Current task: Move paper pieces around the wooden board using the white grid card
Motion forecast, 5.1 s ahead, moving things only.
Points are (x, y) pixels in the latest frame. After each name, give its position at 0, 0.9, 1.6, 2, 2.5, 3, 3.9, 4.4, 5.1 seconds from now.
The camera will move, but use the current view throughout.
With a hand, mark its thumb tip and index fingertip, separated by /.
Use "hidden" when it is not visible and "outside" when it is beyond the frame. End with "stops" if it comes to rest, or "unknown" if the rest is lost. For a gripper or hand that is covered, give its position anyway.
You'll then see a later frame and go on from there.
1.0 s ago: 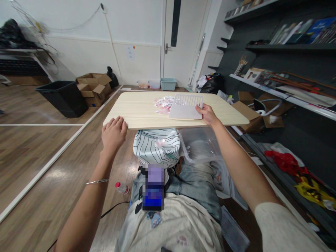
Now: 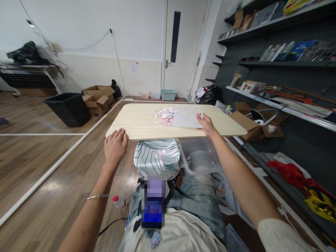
right hand: (194, 116)/(196, 115) (194, 116)/(196, 116) (194, 116)/(195, 115) (193, 117)/(194, 116) (194, 117)/(194, 116) (193, 117)/(193, 117) (192, 120)/(192, 119) stops

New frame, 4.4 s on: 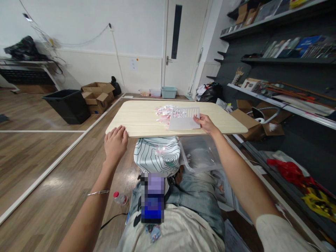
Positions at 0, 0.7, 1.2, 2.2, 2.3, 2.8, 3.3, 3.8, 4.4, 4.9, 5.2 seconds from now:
left hand: (125, 131)/(127, 127) (125, 131)/(127, 127) (125, 132)/(126, 127) (126, 135)/(126, 129) (127, 138)/(125, 131) (138, 191)/(139, 187) (147, 201)/(145, 193) (147, 198)/(147, 196) stops

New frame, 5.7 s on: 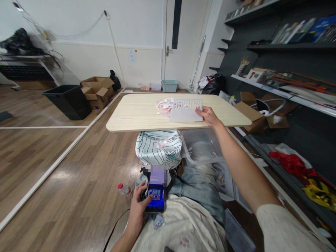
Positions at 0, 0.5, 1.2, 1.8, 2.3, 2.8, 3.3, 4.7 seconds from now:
left hand: (152, 190)/(149, 187) (152, 190)/(149, 187) (145, 188)/(148, 184) (112, 127)/(114, 128) (125, 121)/(127, 123) (131, 117)/(131, 117) stops

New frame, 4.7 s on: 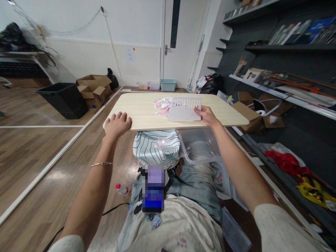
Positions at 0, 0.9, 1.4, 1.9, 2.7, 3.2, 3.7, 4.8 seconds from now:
left hand: (129, 117)/(129, 117) (129, 117)/(129, 117) (129, 117)/(129, 117) (129, 117)/(129, 117) (126, 124)/(128, 119) (139, 178)/(141, 173) (148, 190)/(145, 177) (149, 192)/(145, 178)

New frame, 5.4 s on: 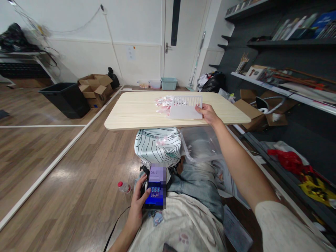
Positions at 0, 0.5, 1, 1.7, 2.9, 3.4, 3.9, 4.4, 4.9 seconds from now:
white grid card: (186, 108) (187, 108) (187, 108) (187, 108) (187, 108) (187, 107) (188, 104) (193, 99) (191, 101)
left hand: (149, 186)/(147, 176) (121, 146)/(125, 142) (127, 121)/(131, 121) (127, 122)/(131, 121) stops
right hand: (193, 107)/(194, 107) (193, 108)/(194, 107) (194, 107)/(195, 106) (194, 107)/(195, 107) (194, 107)/(195, 107) (195, 107)/(194, 107) (195, 104)/(197, 104) (200, 99)/(199, 100) (198, 100)/(199, 102)

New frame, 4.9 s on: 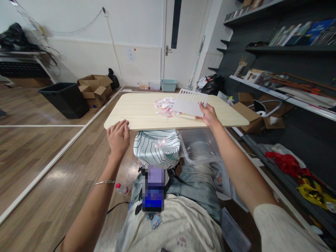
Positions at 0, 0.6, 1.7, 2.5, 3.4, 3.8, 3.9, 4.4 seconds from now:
left hand: (126, 125)/(131, 122) (125, 153)/(118, 145) (149, 191)/(145, 180) (129, 164)/(131, 163) (126, 127)/(129, 124) stops

